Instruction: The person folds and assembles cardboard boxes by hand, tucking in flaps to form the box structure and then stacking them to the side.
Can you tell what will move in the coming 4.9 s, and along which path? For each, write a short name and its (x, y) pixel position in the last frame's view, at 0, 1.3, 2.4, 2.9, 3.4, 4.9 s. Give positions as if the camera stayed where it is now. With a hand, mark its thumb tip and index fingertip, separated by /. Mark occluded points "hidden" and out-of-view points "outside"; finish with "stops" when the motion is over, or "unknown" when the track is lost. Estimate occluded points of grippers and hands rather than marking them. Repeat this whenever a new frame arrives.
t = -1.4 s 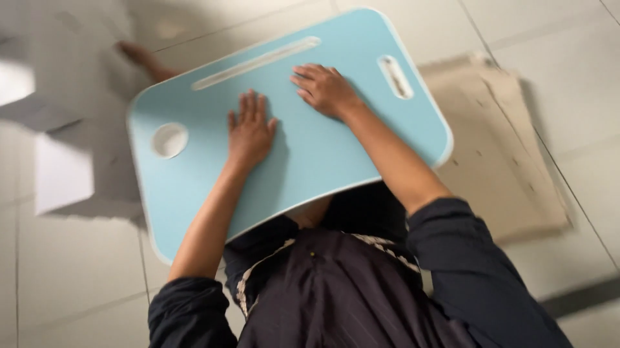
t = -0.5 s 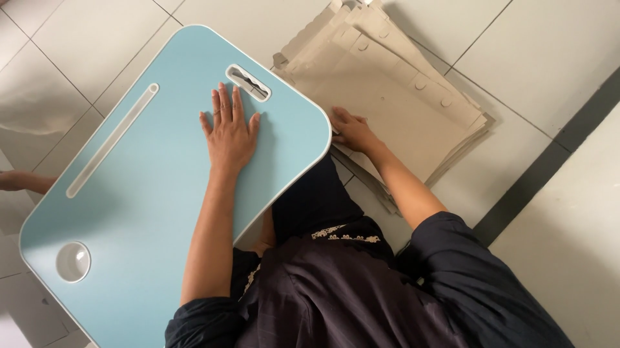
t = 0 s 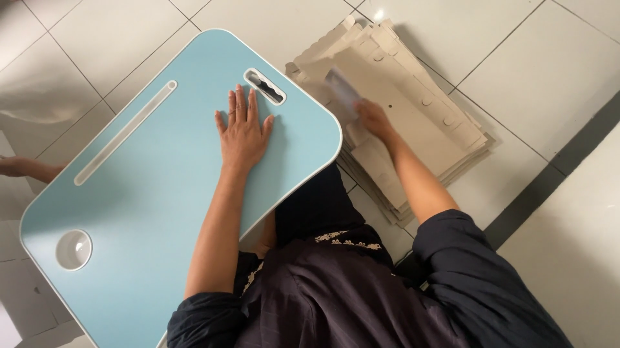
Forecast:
flat cardboard box blank, brown inside and white outside: (395, 108) (344, 110) (351, 118) (351, 115) (352, 117) (345, 116)
left hand: (272, 117)/(252, 92) (307, 122)/(309, 88) (317, 176)/(336, 155) (333, 221)/(329, 166) (332, 227)/(324, 166) (286, 118)/(271, 99)
right hand: (356, 106)/(354, 106) (359, 122)/(361, 101) (394, 181)/(393, 167) (360, 212)/(382, 174) (365, 215)/(389, 172) (407, 101)/(421, 90)

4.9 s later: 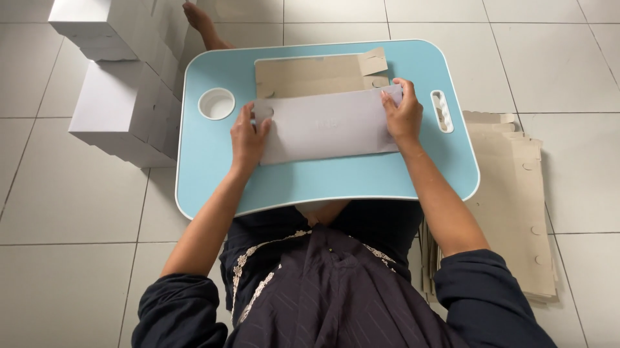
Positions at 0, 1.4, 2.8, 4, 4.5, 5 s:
left hand: (269, 120)/(252, 103) (349, 146)/(349, 111) (354, 116)/(345, 89) (322, 104)/(316, 78) (295, 94)/(291, 74) (291, 94)/(285, 75)
right hand: (383, 93)/(396, 82) (361, 66)/(364, 50) (350, 92)/(351, 89) (357, 88)/(363, 74) (359, 88)/(364, 74) (308, 92)/(308, 78)

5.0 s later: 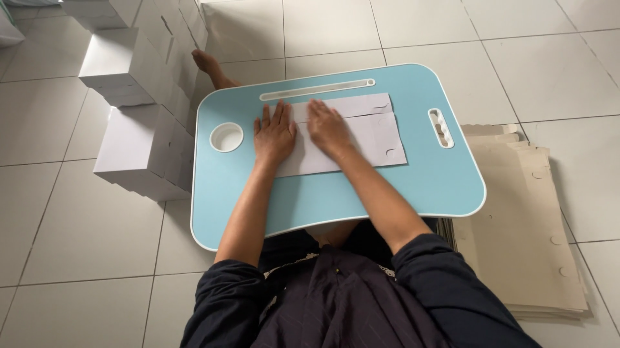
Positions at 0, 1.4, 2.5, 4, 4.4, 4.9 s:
left hand: (293, 123)/(287, 106) (295, 119)/(290, 102) (337, 126)/(336, 105) (306, 116)/(286, 96) (292, 111)/(284, 93) (304, 113)/(300, 99)
right hand: (309, 120)/(308, 107) (307, 117)/(307, 103) (356, 110)/(361, 95) (350, 106)/(354, 94) (336, 111)/(348, 112) (338, 103)/(353, 102)

